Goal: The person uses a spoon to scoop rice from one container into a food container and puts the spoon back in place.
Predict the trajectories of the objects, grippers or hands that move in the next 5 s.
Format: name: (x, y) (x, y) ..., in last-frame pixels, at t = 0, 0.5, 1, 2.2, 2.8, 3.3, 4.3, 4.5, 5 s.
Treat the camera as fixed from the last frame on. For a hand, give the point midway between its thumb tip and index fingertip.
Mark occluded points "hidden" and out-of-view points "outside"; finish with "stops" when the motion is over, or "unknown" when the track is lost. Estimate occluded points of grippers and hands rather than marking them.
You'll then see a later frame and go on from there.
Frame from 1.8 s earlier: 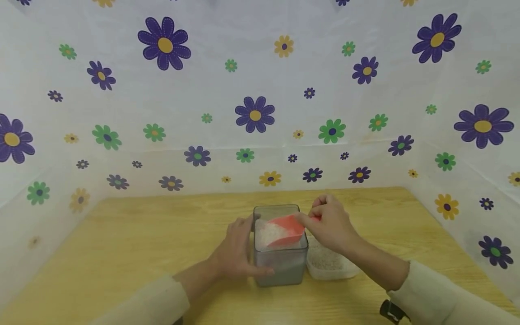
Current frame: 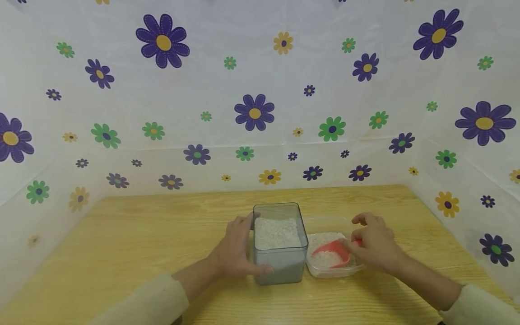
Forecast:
red plastic scoop: (334, 254) (337, 253) (350, 247) (286, 220) (264, 223) (268, 228) (274, 233) stops
right hand: (332, 242) (336, 241) (345, 231) (291, 206) (266, 213) (262, 222) (269, 227) (269, 228) (273, 226)

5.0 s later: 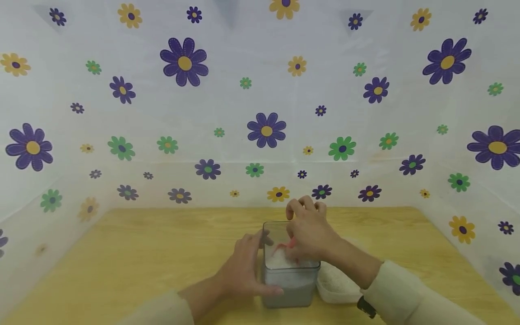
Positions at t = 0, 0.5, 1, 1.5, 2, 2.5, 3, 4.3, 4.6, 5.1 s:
red plastic scoop: (284, 250) (287, 248) (290, 249) (294, 240) (302, 231) (334, 219) (342, 243) (334, 253) (344, 251) (351, 246)
right hand: (283, 242) (286, 241) (293, 232) (302, 227) (311, 220) (340, 214) (346, 234) (338, 239) (344, 235) (349, 233)

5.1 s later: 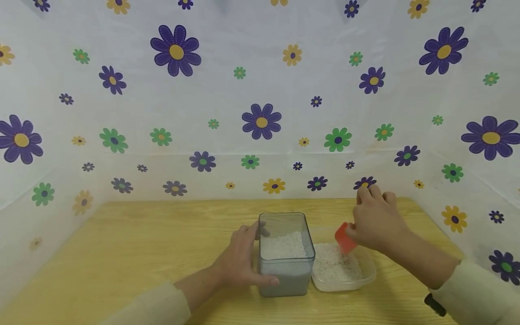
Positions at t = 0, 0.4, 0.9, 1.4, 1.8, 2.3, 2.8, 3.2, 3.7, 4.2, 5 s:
red plastic scoop: (345, 237) (340, 238) (331, 227) (303, 216) (286, 248) (284, 248) (284, 245) (287, 243) (295, 234) (313, 224) (368, 235)
right hand: (343, 225) (339, 231) (335, 215) (313, 204) (288, 233) (284, 236) (291, 230) (294, 226) (303, 216) (320, 212) (371, 229)

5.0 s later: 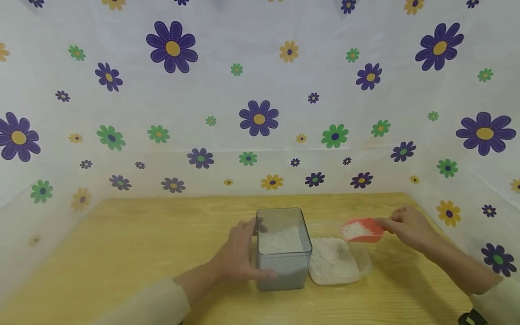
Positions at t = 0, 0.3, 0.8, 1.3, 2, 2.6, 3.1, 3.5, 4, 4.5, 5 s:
red plastic scoop: (364, 230) (372, 238) (369, 235) (369, 235) (368, 235) (367, 235) (368, 229) (366, 231) (356, 233) (311, 215) (281, 227)
right hand: (367, 224) (371, 226) (375, 224) (375, 224) (374, 223) (376, 224) (376, 223) (373, 224) (362, 227) (325, 208) (282, 215)

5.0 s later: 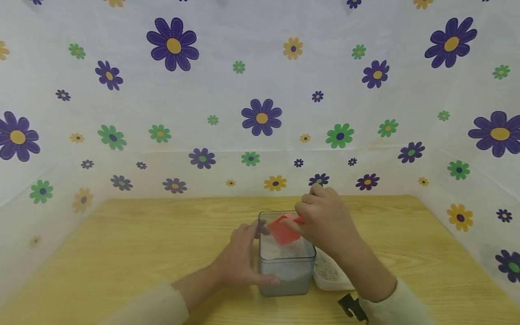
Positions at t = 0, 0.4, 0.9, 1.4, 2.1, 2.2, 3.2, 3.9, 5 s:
red plastic scoop: (284, 229) (277, 239) (279, 243) (282, 244) (280, 246) (280, 244) (293, 228) (341, 221) (346, 255)
right hand: (285, 217) (275, 221) (276, 227) (280, 228) (288, 228) (289, 227) (305, 216) (348, 212) (347, 236)

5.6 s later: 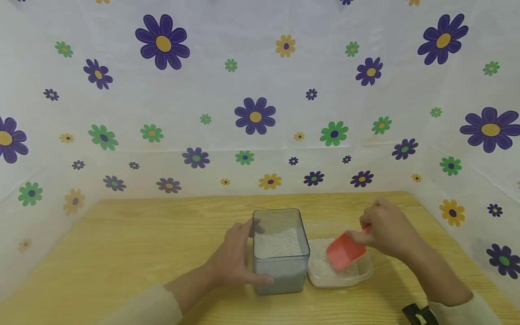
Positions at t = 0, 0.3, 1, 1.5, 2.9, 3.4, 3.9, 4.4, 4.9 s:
red plastic scoop: (345, 251) (349, 242) (298, 228) (276, 246) (274, 249) (275, 248) (278, 244) (285, 232) (311, 220)
right hand: (345, 232) (349, 226) (302, 209) (277, 224) (274, 231) (280, 230) (287, 228) (297, 221) (319, 212)

